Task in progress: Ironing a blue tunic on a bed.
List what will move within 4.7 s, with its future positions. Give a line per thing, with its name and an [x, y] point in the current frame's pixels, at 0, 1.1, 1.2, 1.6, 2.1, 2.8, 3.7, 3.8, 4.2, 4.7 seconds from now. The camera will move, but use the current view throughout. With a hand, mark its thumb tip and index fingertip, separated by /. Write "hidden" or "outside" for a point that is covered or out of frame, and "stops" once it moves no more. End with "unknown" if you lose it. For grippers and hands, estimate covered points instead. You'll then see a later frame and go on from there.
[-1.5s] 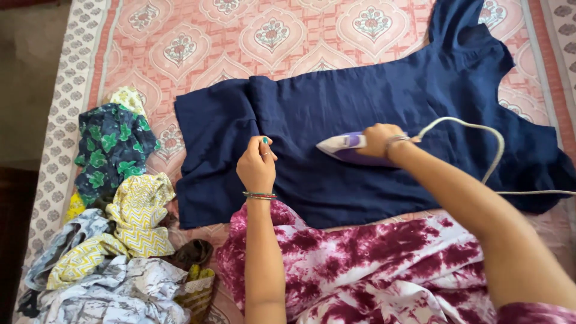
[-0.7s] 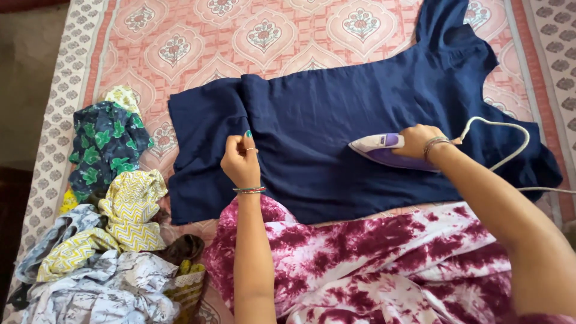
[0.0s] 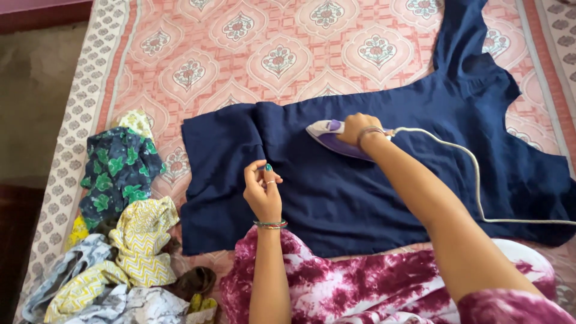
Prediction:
purple and white iron: [344, 140] [400, 132] [417, 135] [436, 121] [470, 115] [468, 140] [408, 166] [421, 174] [433, 162] [450, 169]
left hand: [267, 167]/[265, 162] [350, 149]/[330, 133] [344, 149]/[325, 133] [325, 154]/[307, 137] [325, 152]/[305, 136] [325, 162]/[303, 148] [355, 179]/[343, 158] stops
right hand: [336, 134]/[349, 128] [395, 120]/[412, 117] [411, 124]/[429, 122] [430, 110]/[449, 110] [469, 102]/[488, 103] [461, 129]/[468, 143] [401, 153]/[404, 152] [415, 162]/[419, 161] [428, 148]/[431, 154] [446, 156]/[449, 162]

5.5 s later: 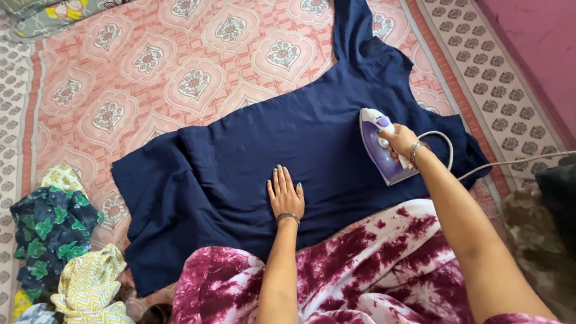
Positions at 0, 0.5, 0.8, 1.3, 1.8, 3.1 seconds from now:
purple and white iron: [386, 147] [394, 146] [398, 150] [400, 148] [404, 146] [527, 161]
left hand: [298, 184]/[282, 167] [299, 186]/[283, 169] [299, 186]/[283, 169] [299, 185]/[283, 169] [298, 185]/[283, 169] [355, 166]/[345, 144]
right hand: [379, 133]/[384, 139] [386, 131]/[390, 138] [391, 136]/[394, 142] [391, 133]/[397, 140] [395, 132]/[400, 137] [543, 169]/[539, 167]

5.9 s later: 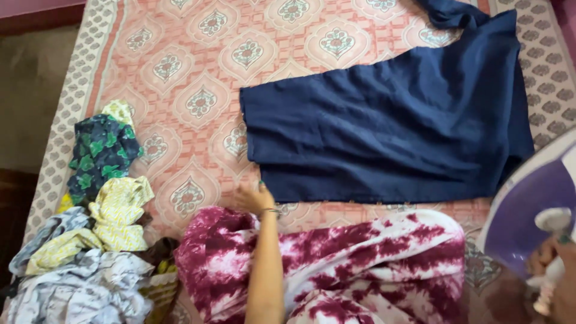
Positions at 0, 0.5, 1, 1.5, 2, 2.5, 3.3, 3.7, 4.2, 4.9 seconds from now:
purple and white iron: hidden [510, 194] [413, 150] [393, 131] [353, 135] [322, 135] [295, 136] [272, 136] [255, 139] [261, 137]
navy blue tunic: [405, 126] [398, 126] [395, 110] [384, 112] [375, 110] [363, 104] [360, 110] [358, 113] [359, 115] [363, 115]
left hand: [266, 180]/[250, 178] [287, 179]/[280, 170] [261, 189]/[248, 190] [249, 155]/[242, 154] [245, 160]/[244, 162] [241, 162]/[237, 155] [245, 155]/[242, 158] stops

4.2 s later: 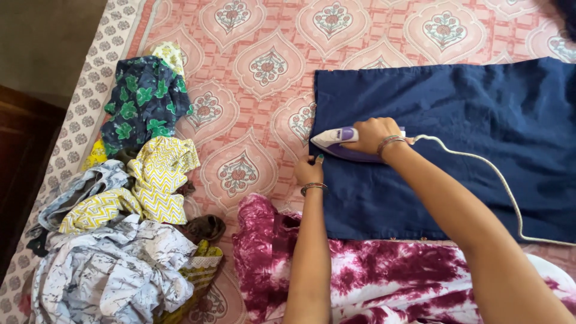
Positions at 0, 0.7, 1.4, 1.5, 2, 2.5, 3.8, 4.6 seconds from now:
purple and white iron: [349, 144] [350, 140] [351, 141] [351, 141] [378, 143] [386, 138] [349, 111] [351, 99]
navy blue tunic: [472, 140] [478, 141] [480, 142] [481, 142] [483, 140] [485, 141] [460, 124] [460, 124]
left hand: [320, 155]/[311, 158] [319, 151]/[313, 155] [320, 152]/[313, 155] [320, 152]/[313, 154] [318, 151]/[312, 156] [314, 156]/[310, 159] [342, 159]/[316, 142] [343, 164]/[336, 140]
right hand: [341, 145]/[357, 135] [353, 141]/[356, 127] [354, 143]/[359, 127] [353, 143]/[359, 127] [373, 141]/[384, 128] [381, 135]/[397, 122] [345, 110]/[359, 99] [344, 97]/[359, 85]

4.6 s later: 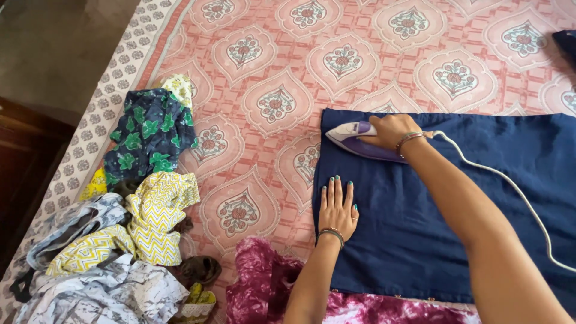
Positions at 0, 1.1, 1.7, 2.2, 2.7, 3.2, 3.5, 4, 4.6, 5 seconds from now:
purple and white iron: [366, 141] [352, 122] [359, 117] [403, 155] [405, 190] [387, 149] [382, 140] [397, 146] [413, 153] [418, 153]
left hand: [355, 206]/[349, 182] [357, 203]/[346, 177] [359, 204]/[339, 178] [357, 199]/[339, 175] [360, 188]/[351, 162] [357, 145]/[348, 123] [348, 135]/[332, 113] stops
right hand: [360, 139]/[376, 128] [345, 118]/[361, 107] [351, 112]/[367, 103] [402, 144]/[410, 148] [401, 177]/[405, 184] [378, 128]/[383, 138] [375, 116]/[380, 129] [391, 124]/[395, 139] [407, 127]/[412, 143] [414, 126]/[417, 145]

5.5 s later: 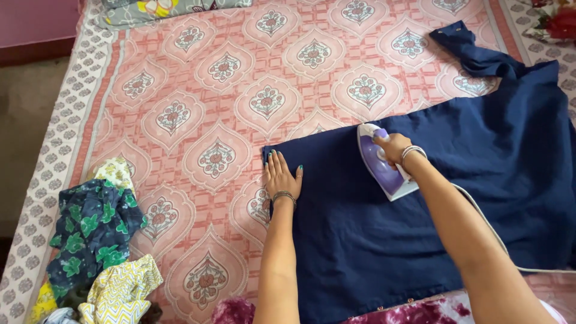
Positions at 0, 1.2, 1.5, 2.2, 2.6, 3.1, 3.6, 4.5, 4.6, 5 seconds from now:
purple and white iron: [384, 161] [406, 151] [412, 151] [445, 154] [402, 207] [349, 186] [395, 211] [425, 198] [423, 188] [443, 200]
left hand: [300, 166]/[276, 151] [298, 164]/[274, 150] [298, 165]/[275, 150] [292, 172]/[270, 156] [309, 186]/[295, 170] [328, 217]/[314, 196] [326, 218]/[311, 198] [323, 218]/[308, 197] stops
right hand: [373, 137]/[382, 155] [398, 127]/[407, 146] [406, 125]/[414, 145] [439, 128]/[445, 149] [398, 187]/[404, 192] [339, 169]/[346, 173] [386, 193]/[391, 202] [418, 174]/[421, 187] [418, 165]/[422, 177] [435, 175]/[438, 187]

